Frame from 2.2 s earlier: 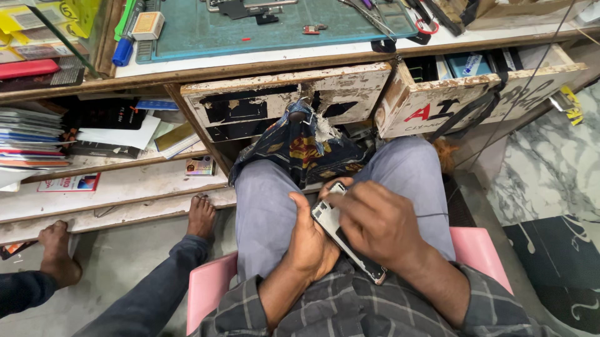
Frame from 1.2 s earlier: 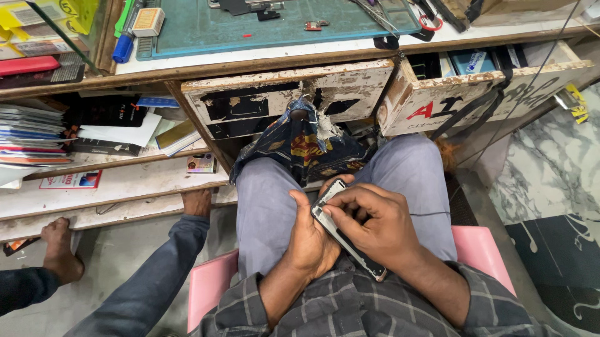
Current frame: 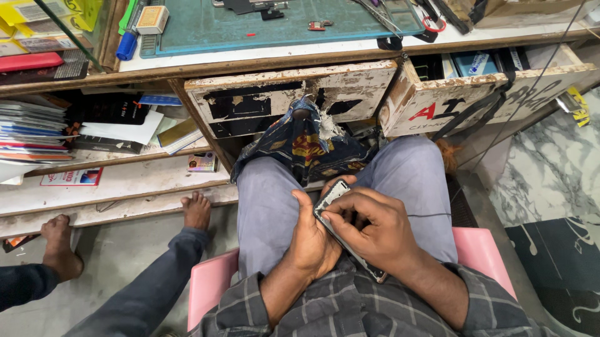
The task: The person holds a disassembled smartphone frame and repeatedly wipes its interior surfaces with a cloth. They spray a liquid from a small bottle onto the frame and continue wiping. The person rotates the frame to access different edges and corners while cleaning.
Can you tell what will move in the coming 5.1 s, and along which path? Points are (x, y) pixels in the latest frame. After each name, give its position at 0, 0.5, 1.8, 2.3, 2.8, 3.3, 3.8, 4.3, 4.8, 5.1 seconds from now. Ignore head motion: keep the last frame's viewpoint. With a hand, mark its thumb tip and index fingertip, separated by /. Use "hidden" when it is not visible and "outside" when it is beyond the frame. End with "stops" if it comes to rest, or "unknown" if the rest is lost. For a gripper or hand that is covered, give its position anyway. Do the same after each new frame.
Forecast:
right hand: (330, 218)/(334, 208) (328, 214)/(335, 206) (328, 213)/(335, 204) (328, 223)/(333, 212) (328, 222)/(334, 211) (328, 221)/(335, 213) (329, 214)/(336, 207) (336, 203)/(341, 196) (339, 195)/(344, 189) (346, 185)/(353, 181)

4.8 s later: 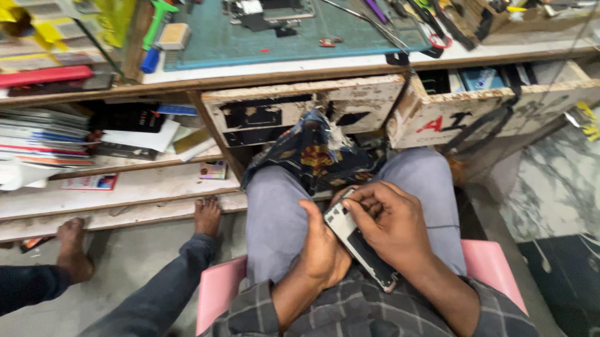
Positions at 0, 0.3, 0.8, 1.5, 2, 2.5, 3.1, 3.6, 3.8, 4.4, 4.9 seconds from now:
disassembled smartphone frame: (360, 243) (362, 240) (365, 240) (353, 224) (350, 220) (362, 235) (369, 265) (358, 260) (361, 257) (366, 262) (366, 262)
small metal scraper blade: hidden hidden hidden (396, 185) (406, 206) hidden hidden hidden hidden hidden hidden
left hand: (300, 200)/(360, 186) (301, 200)/(360, 183) (305, 201)/(359, 187) (295, 188)/(339, 172) (289, 192)/(336, 159) (294, 228)/(343, 161) (351, 214)/(417, 238) (354, 210)/(399, 233) (353, 217)/(389, 227) (365, 219)/(366, 248) (364, 219)/(363, 248)
right hand: (348, 204)/(353, 199) (355, 194)/(362, 191) (357, 194)/(369, 195) (392, 185)/(380, 185) (381, 217)/(383, 217) (402, 225)/(407, 216) (388, 240)/(380, 218) (351, 252)/(342, 235) (341, 262)/(335, 248) (334, 271)/(332, 263) (333, 271)/(331, 262)

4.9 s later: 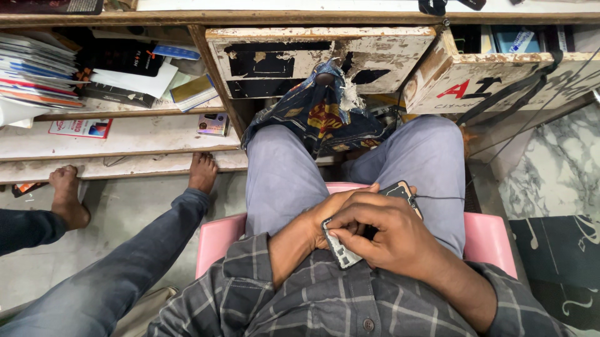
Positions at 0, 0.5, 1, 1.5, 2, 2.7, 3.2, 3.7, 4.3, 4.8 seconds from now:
disassembled smartphone frame: (368, 227) (370, 225) (370, 223) (370, 223) (371, 222) (371, 221) (370, 220) (371, 219) (366, 207) (363, 208)
left hand: (371, 182)/(367, 212) (368, 185)/(375, 211) (368, 183)/(375, 205) (369, 180)/(376, 207) (371, 180)/(399, 197) (365, 183)/(390, 206) (369, 177)/(394, 199) (364, 180)/(391, 198) (352, 168)/(378, 191) (348, 164)/(394, 188)
right hand: (337, 234)/(336, 225) (339, 231)/(336, 220) (336, 229)/(344, 218) (340, 239)/(341, 229) (340, 235)/(340, 222) (338, 232)/(344, 222) (339, 240)/(340, 229) (342, 235)/(342, 224) (347, 221)/(355, 213) (363, 197)/(365, 190)

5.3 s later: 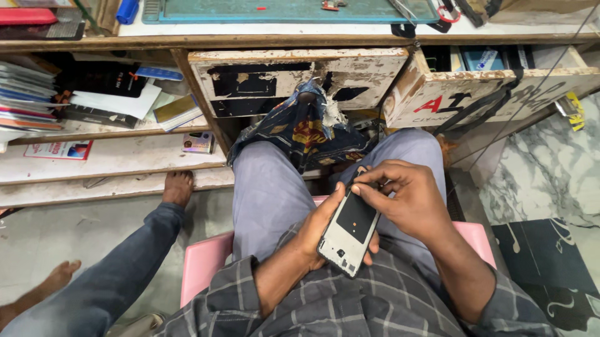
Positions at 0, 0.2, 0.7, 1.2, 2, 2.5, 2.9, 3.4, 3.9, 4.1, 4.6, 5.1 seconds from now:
disassembled smartphone frame: (352, 225) (355, 226) (356, 223) (349, 222) (343, 219) (344, 218) (345, 212) stops
left hand: (338, 182)/(373, 215) (340, 184)/(378, 217) (342, 186)/(380, 209) (332, 182)/(375, 204) (320, 182)/(365, 189) (322, 184)/(364, 192) (321, 178)/(367, 176) (322, 174)/(362, 179) (325, 178)/(359, 193) (325, 180)/(360, 188) (327, 180)/(364, 181) (326, 180)/(364, 182)
right hand: (359, 188)/(359, 181) (367, 175)/(367, 172) (369, 167)/(371, 168) (357, 191)/(360, 182) (348, 202)/(351, 192) (349, 214)/(348, 202) (346, 236)/(330, 215) (346, 218)/(337, 201) (328, 241)/(327, 232) (325, 246)/(323, 235) stops

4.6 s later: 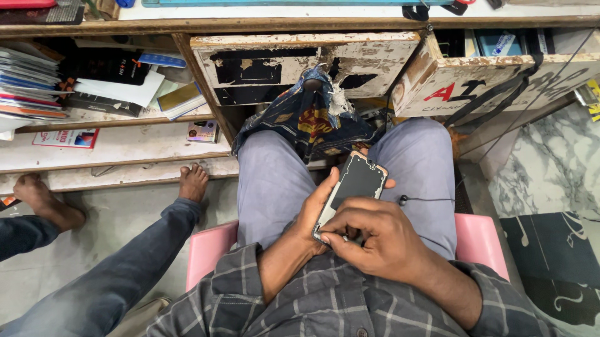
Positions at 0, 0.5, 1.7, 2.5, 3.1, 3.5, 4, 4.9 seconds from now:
disassembled smartphone frame: (350, 200) (350, 200) (348, 200) (348, 202) (350, 201) (348, 202) (351, 200) (352, 186)
left hand: (333, 168)/(372, 170) (333, 169)/(372, 171) (329, 166)/(367, 163) (330, 173)/(365, 182) (335, 171)/(371, 176) (331, 175)/(364, 182) (334, 170)/(368, 177) (331, 149)/(379, 145)
right hand: (331, 238)/(329, 229) (329, 235)/(330, 226) (328, 252)/(330, 243) (330, 224)/(336, 219) (328, 249)/(330, 240) (334, 221)/(342, 219) (329, 253)/(331, 244) outside

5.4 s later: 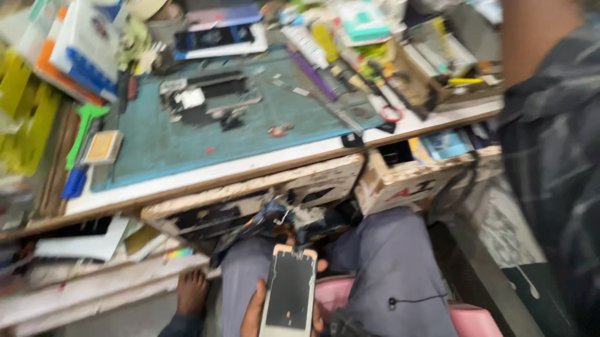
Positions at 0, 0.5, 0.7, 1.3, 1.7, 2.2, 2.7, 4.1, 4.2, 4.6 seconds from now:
disassembled smartphone frame: (290, 298) (262, 295) (262, 310) outside outside outside outside (271, 309) (267, 306) (241, 302)
clear spray bottle with white nozzle: hidden hidden (444, 136) outside outside outside outside outside outside outside
left hand: (256, 278)/(313, 267) (229, 271)/(291, 249) (230, 282)/(283, 255) (252, 326)/(299, 295) (254, 327)/(303, 306) (254, 332)/(301, 304) (252, 320)/(298, 292) (232, 306)/(258, 221) (226, 306)/(252, 222) (170, 312)/(245, 233)
right hand: (440, 37)/(457, 18) (416, 108)/(439, 66) (431, 159)/(468, 93) outside/(355, 255) outside/(327, 290) outside/(319, 303) outside/(315, 320) outside/(320, 317) outside/(322, 317) outside/(313, 325)

